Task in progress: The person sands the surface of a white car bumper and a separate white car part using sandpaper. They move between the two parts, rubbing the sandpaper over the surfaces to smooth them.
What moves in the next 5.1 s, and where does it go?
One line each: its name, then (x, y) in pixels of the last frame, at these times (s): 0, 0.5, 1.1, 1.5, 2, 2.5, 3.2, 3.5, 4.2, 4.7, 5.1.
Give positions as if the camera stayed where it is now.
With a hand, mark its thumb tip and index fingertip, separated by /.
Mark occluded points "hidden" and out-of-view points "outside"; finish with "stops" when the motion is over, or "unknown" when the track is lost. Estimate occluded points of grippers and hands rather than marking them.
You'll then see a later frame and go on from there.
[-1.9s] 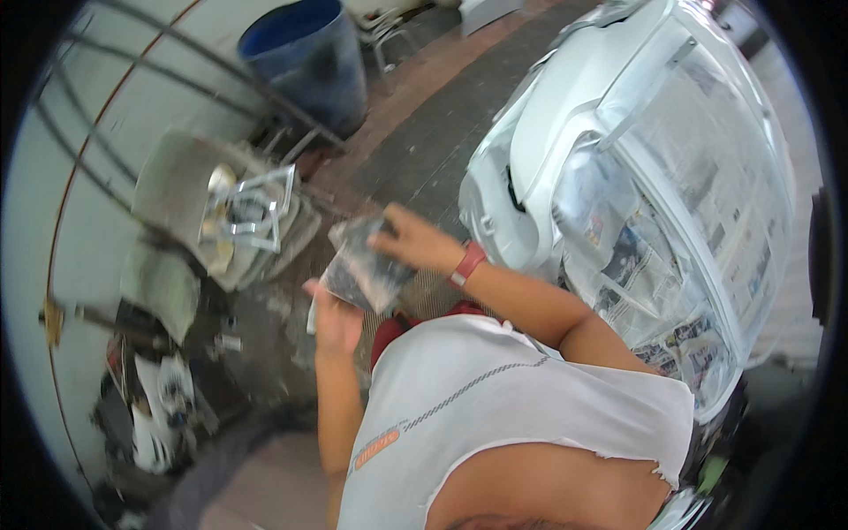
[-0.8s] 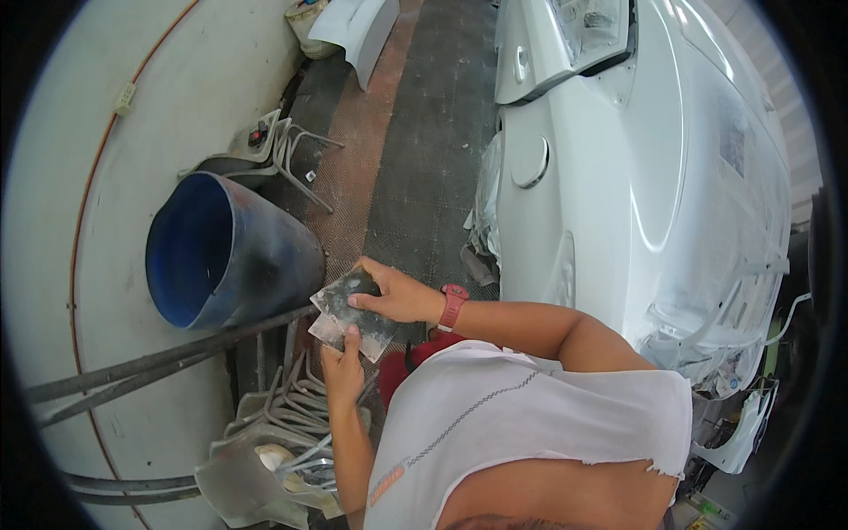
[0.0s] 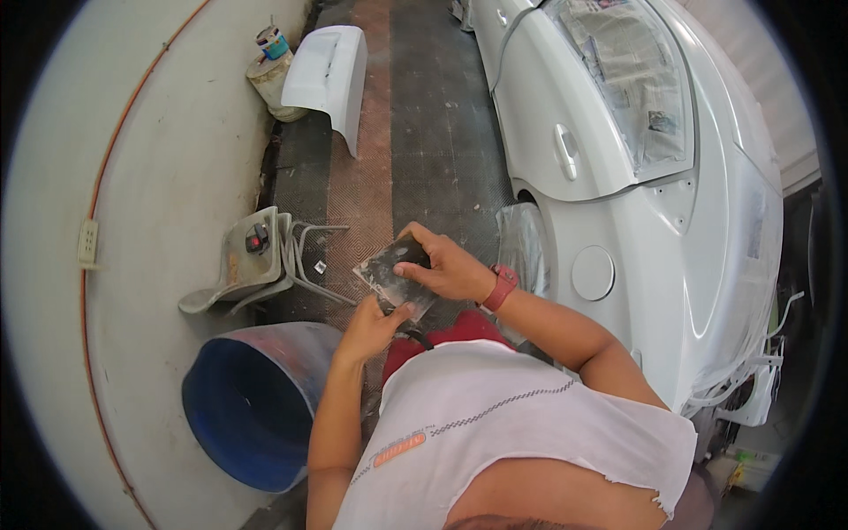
gray metal putty spreader with pink smear: (411, 306) (339, 176) (441, 122) (467, 162) (445, 184) (446, 201) (469, 204) (482, 215) (478, 223) hidden hidden
dark speckled metal putty spreader: (395, 270) (417, 193) (467, 155) (463, 170) (452, 187) (450, 203) (471, 205) (484, 216) (479, 225) hidden hidden
left hand: (413, 305)/(412, 296) (337, 179)/(333, 176) (442, 120)/(436, 118) outside (442, 38)/(448, 20) (451, 98)/(454, 77) (438, 168)/(436, 158) (440, 166)/(438, 160) (436, 165)/(436, 161) stops
right hand: (400, 271)/(401, 248) (417, 189)/(407, 175) (467, 153)/(462, 155) (474, 166)/(471, 174) (453, 188)/(458, 197) (453, 205)/(456, 207) (471, 207)/(477, 207) (485, 217)/(492, 216) (482, 224)/(485, 226) (470, 224)/(471, 228) (475, 225)/(480, 222)

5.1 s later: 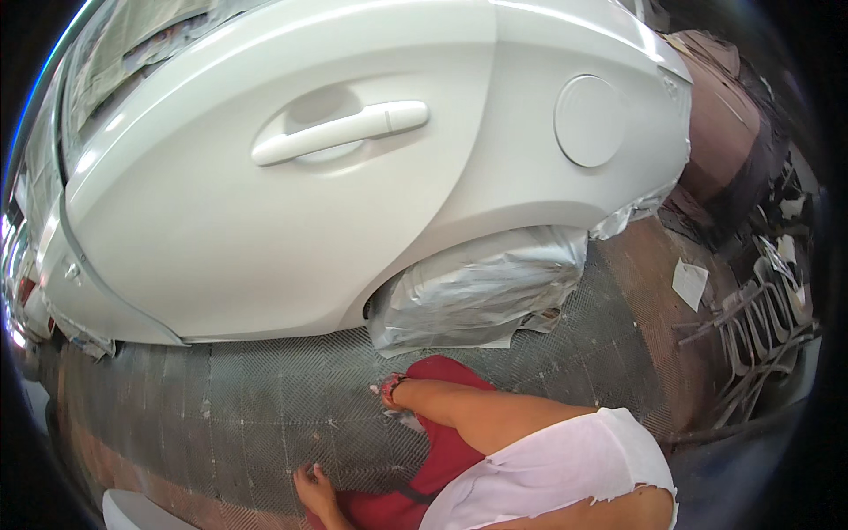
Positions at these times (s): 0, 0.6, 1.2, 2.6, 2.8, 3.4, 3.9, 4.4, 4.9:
gray metal putty spreader with pink smear: hidden hidden (354, 441) (689, 429) (725, 390) (732, 174) (696, 71) (732, 120) (718, 201)
dark speckled metal putty spreader: hidden hidden (356, 443) (687, 438) (725, 397) (735, 180) (701, 75) (735, 120) (713, 190)
left hand: (316, 468)/(308, 467) (317, 469)/(308, 469) (336, 472)/(324, 473) (573, 83)/(532, 16) (560, 55)/(500, 18) (647, 93)/(613, 58) (677, 96)/(653, 76) (742, 119)/(721, 132) (724, 196)/(717, 214)
right hand: (404, 389)/(397, 382) (401, 389)/(387, 388) (374, 436)/(374, 431) (697, 437)/(697, 446) (733, 398)/(733, 407) (747, 182)/(746, 186) (707, 72)/(704, 70) (727, 106)/(723, 110) (692, 83)/(692, 75)

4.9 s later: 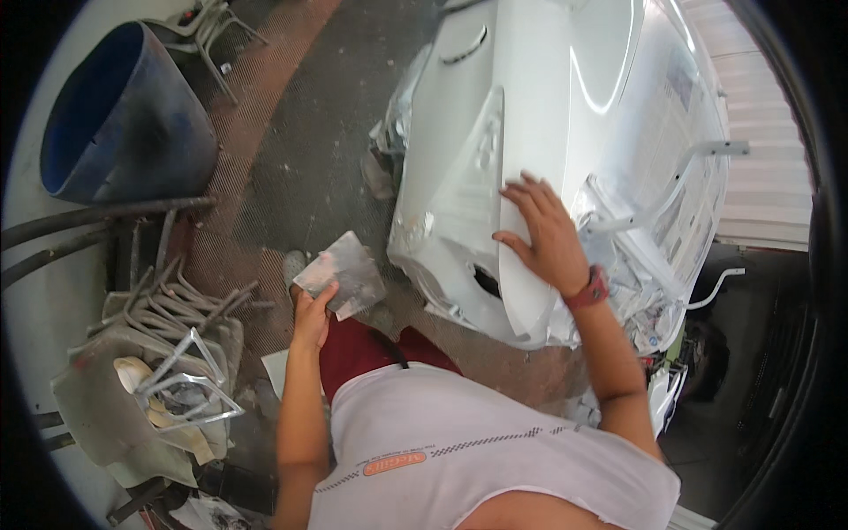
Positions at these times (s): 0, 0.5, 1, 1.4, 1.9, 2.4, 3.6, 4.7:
gray metal putty spreader with pink smear: (337, 272) (371, 373) (377, 378) (374, 374) (369, 375) (369, 374) (354, 360) (328, 361)
dark speckled metal putty spreader: (352, 285) (373, 376) (378, 381) (375, 376) (370, 378) (370, 376) (355, 362) (333, 365)
left hand: (333, 284)/(326, 263) (369, 374)/(362, 374) (377, 382)/(365, 386) (371, 379)/(363, 383) (367, 380)/(358, 384) (367, 376)/(360, 384) (352, 366)/(347, 366) (328, 365)/(322, 370)
right hand: (499, 232)/(505, 188) (504, 263)/(523, 224) (507, 250)/(536, 228) (518, 234)/(531, 227) (513, 232)/(520, 228) (520, 231)/(526, 227) (537, 248)/(544, 240) (501, 230)/(510, 222)

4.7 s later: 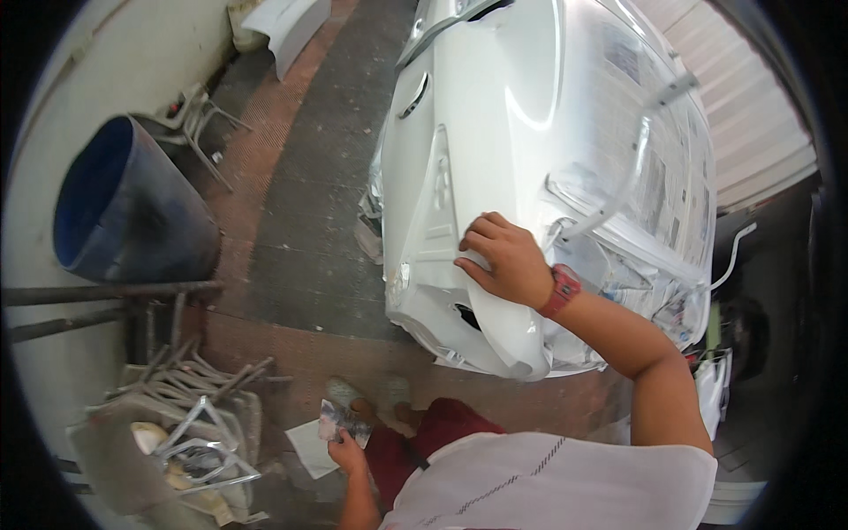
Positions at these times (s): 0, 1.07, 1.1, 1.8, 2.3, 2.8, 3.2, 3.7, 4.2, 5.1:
gray metal putty spreader with pink smear: (342, 424) (188, 189) (184, 181) (230, 73) outside outside outside outside outside outside
dark speckled metal putty spreader: (347, 428) (209, 209) (204, 201) (245, 61) outside outside outside outside outside outside
left hand: (341, 428)/(337, 434) (178, 208)/(185, 195) (177, 202)/(186, 187) (183, 52)/(221, 56) outside outside outside outside outside outside
right hand: (464, 261)/(471, 251) (239, 205)/(255, 179) (228, 200)/(244, 178) (250, 50)/(257, 55) outside outside outside outside outside outside

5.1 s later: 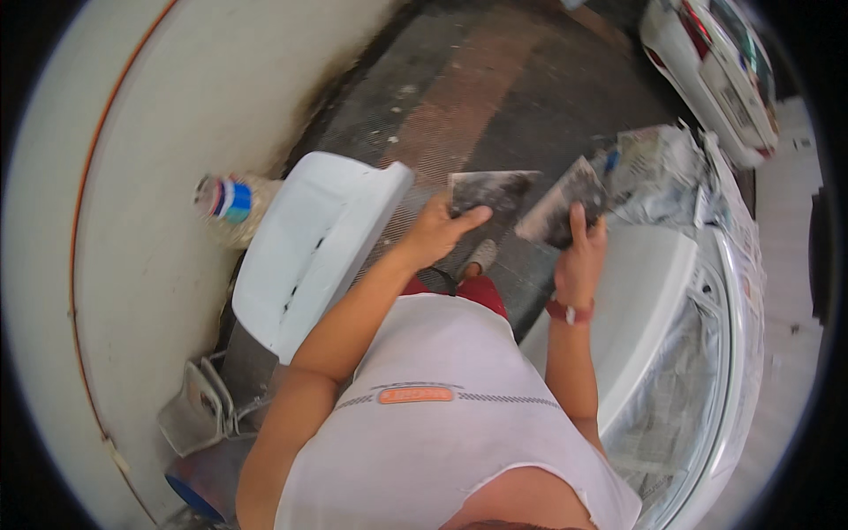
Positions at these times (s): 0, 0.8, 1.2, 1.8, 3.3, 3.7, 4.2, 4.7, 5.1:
gray metal putty spreader with pink smear: (490, 193) (503, 89) (484, 41) (368, 15) (322, 59) (319, 177) (329, 201) (279, 207) (268, 198)
dark speckled metal putty spreader: (566, 208) (551, 84) (527, 7) hidden (277, 66) (275, 114) (296, 158) (233, 185) (243, 207)
left hand: (489, 212)/(496, 195) (515, 98)/(510, 94) (476, 40)/(474, 45) (383, 20)/(374, 26) (316, 59)/(316, 67) (327, 185)/(325, 193) (329, 195)/(328, 204) (283, 212)/(286, 214) (262, 185)/(271, 198)
right hand: (572, 211)/(574, 197) (554, 84)/(549, 80) outside/(533, 1) (407, 7)/outside (295, 46)/(300, 52) (265, 112)/(269, 120) (293, 152)/(299, 152) (228, 190)/(228, 205) (237, 209)/(242, 218)

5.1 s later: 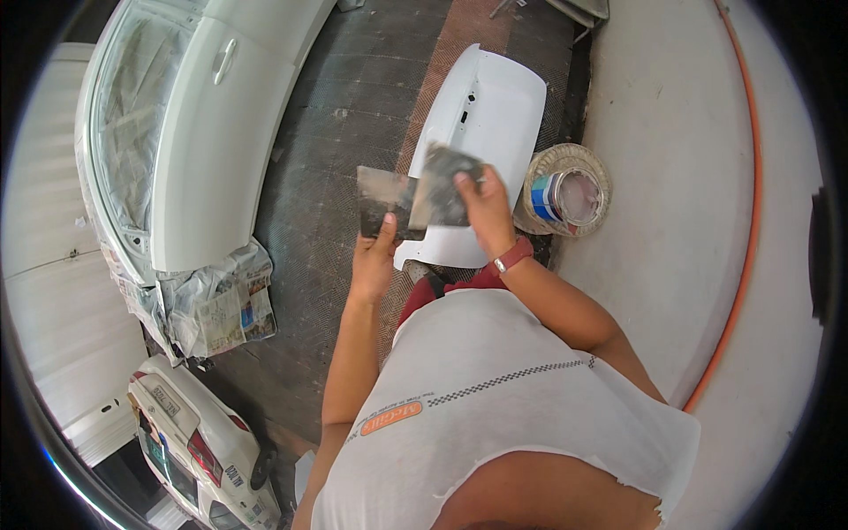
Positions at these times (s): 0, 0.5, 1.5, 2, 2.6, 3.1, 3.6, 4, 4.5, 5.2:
gray metal putty spreader with pink smear: (387, 203) (356, 246) (254, 294) (258, 250) (280, 213) (258, 275) (245, 299) (242, 300) (236, 247) (257, 296)
dark speckled metal putty spreader: (445, 187) (390, 178) (300, 279) (285, 287) (263, 292) (274, 309) (277, 334) (275, 334) (244, 292) (267, 309)
left hand: (390, 215)/(397, 204) (349, 254)/(358, 244) (247, 300)/(229, 294) (261, 276)/(276, 264) (242, 283)/(252, 261) (251, 283)/(267, 268) (245, 304)/(268, 294) (243, 308)/(266, 288) (243, 309)/(245, 278) (268, 309)/(277, 288)
right hand: (448, 182)/(448, 174) (390, 173)/(392, 159) (293, 267)/(288, 254) (290, 266)/(293, 250) (278, 218)/(286, 178) (251, 270)/(252, 244) (238, 293)/(230, 269) (239, 296)/(229, 271) (224, 248)/(231, 222) (249, 290)/(243, 266)

